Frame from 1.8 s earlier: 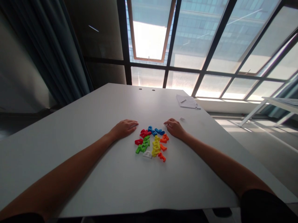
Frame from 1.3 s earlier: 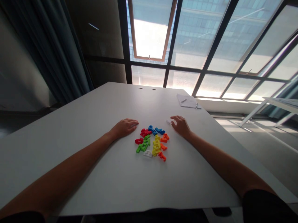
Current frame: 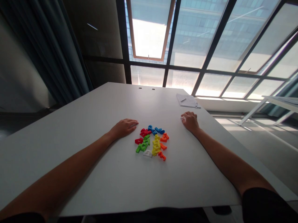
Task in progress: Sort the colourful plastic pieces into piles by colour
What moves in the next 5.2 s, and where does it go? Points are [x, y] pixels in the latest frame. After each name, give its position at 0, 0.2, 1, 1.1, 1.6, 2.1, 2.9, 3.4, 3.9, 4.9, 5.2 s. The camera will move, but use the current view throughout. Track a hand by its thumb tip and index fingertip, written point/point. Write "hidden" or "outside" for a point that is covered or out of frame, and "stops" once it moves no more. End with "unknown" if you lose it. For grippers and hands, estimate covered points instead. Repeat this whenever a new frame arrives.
blue plastic piece: [162, 131] [162, 131] [166, 124] [167, 121] [167, 114] [170, 112] [175, 107] stops
blue plastic piece: [157, 129] [157, 129] [157, 129] [157, 129] [157, 129] [157, 129] [157, 129] [158, 128] [172, 116] [175, 108] [175, 108]
right hand: [183, 119]/[180, 118] [174, 124]/[169, 127] [168, 125]/[164, 124] [168, 125]/[165, 122] [166, 113]/[169, 112] [168, 110]/[173, 107] [161, 134]/[156, 134] [160, 135]/[157, 131] [174, 119]/[171, 118] [179, 111]/[175, 108] [169, 112]/[163, 112]

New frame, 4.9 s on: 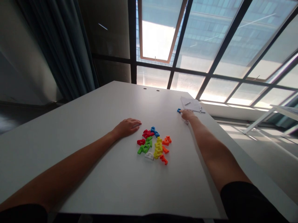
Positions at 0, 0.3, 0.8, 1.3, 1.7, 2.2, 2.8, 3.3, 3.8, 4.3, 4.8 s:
blue plastic piece: [156, 134] [156, 134] [156, 134] [168, 125] [173, 116] [176, 111] stops
blue plastic piece: [153, 129] [153, 129] [153, 129] [153, 129] [153, 129] [153, 129] [153, 129] [153, 129] [156, 129] [169, 120] [173, 113]
right hand: [183, 114]/[179, 111] [173, 115]/[166, 114] [162, 134]/[155, 138] [173, 127]/[167, 128] [177, 118]/[174, 117] [179, 114]/[176, 113] [179, 113]/[177, 110] [158, 127]/[152, 128] [162, 129]/[155, 130] [174, 123]/[169, 120] [177, 115]/[172, 113]

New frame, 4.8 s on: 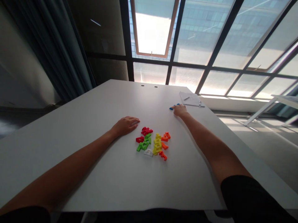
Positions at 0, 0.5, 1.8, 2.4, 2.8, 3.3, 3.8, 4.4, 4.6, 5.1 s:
orange plastic piece: [168, 135] [168, 135] [167, 133] [165, 117] [164, 108] [165, 106] stops
orange plastic piece: [165, 139] [165, 139] [165, 139] [165, 139] [165, 139] [165, 139] [165, 139] [165, 139] [165, 138] [165, 122]
right hand: [175, 111]/[171, 108] [176, 110]/[173, 107] [174, 137]/[168, 136] [171, 120]/[166, 118] [169, 112]/[165, 108] [169, 110]/[167, 106] [167, 113]/[166, 108] [174, 135]/[167, 134] [173, 138]/[165, 136] [173, 124]/[167, 120]

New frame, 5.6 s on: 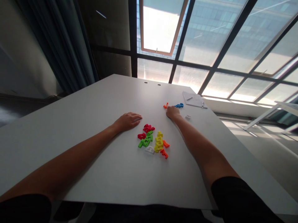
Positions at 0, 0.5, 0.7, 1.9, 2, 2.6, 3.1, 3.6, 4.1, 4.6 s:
orange plastic piece: [166, 144] [166, 144] [166, 144] [168, 142] [169, 141] [170, 113] [169, 106] stops
right hand: [168, 111]/[167, 109] [167, 110]/[168, 107] [166, 110]/[168, 105] [173, 143]/[167, 143] [174, 142]/[167, 141] [173, 116]/[170, 112] [171, 108]/[170, 107] [170, 106]/[171, 106] [170, 113]/[169, 114] [174, 144]/[167, 144]

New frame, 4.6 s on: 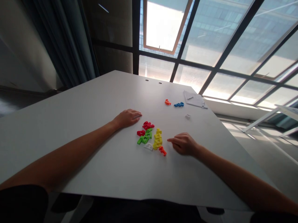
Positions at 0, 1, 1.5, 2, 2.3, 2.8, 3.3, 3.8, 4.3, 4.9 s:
orange plastic piece: [162, 151] [171, 119] [169, 120] [171, 110] [169, 113] [170, 105] stops
yellow plastic piece: [159, 131] [159, 131] [159, 131] [159, 131] [159, 131] [159, 131] [159, 131] [159, 131] [164, 124] [168, 109]
right hand: [173, 143]/[166, 142] [174, 120]/[170, 120] [172, 120]/[168, 117] [173, 111]/[170, 110] [172, 113]/[170, 112] [171, 109]/[171, 107] [171, 111]/[169, 107] [168, 135]/[161, 133] [169, 129]/[162, 125] [171, 115]/[169, 104]

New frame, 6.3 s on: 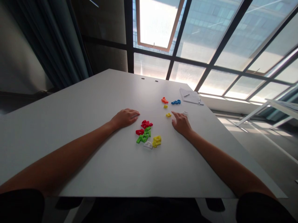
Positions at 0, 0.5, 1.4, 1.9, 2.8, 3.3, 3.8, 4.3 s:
yellow plastic piece: [169, 115] [166, 110] [165, 109] stops
yellow plastic piece: [157, 139] [157, 139] [157, 139] [166, 114] [165, 110] stops
yellow plastic piece: [156, 144] [156, 144] [156, 144] [156, 144] [156, 144] [155, 144] [166, 122] [164, 112]
right hand: [173, 120]/[170, 114] [166, 117]/[165, 113] [163, 143]/[159, 142] [170, 119]/[166, 116] [169, 116]/[164, 112] [164, 150]/[155, 150] [169, 125]/[164, 123] [168, 117]/[165, 113]

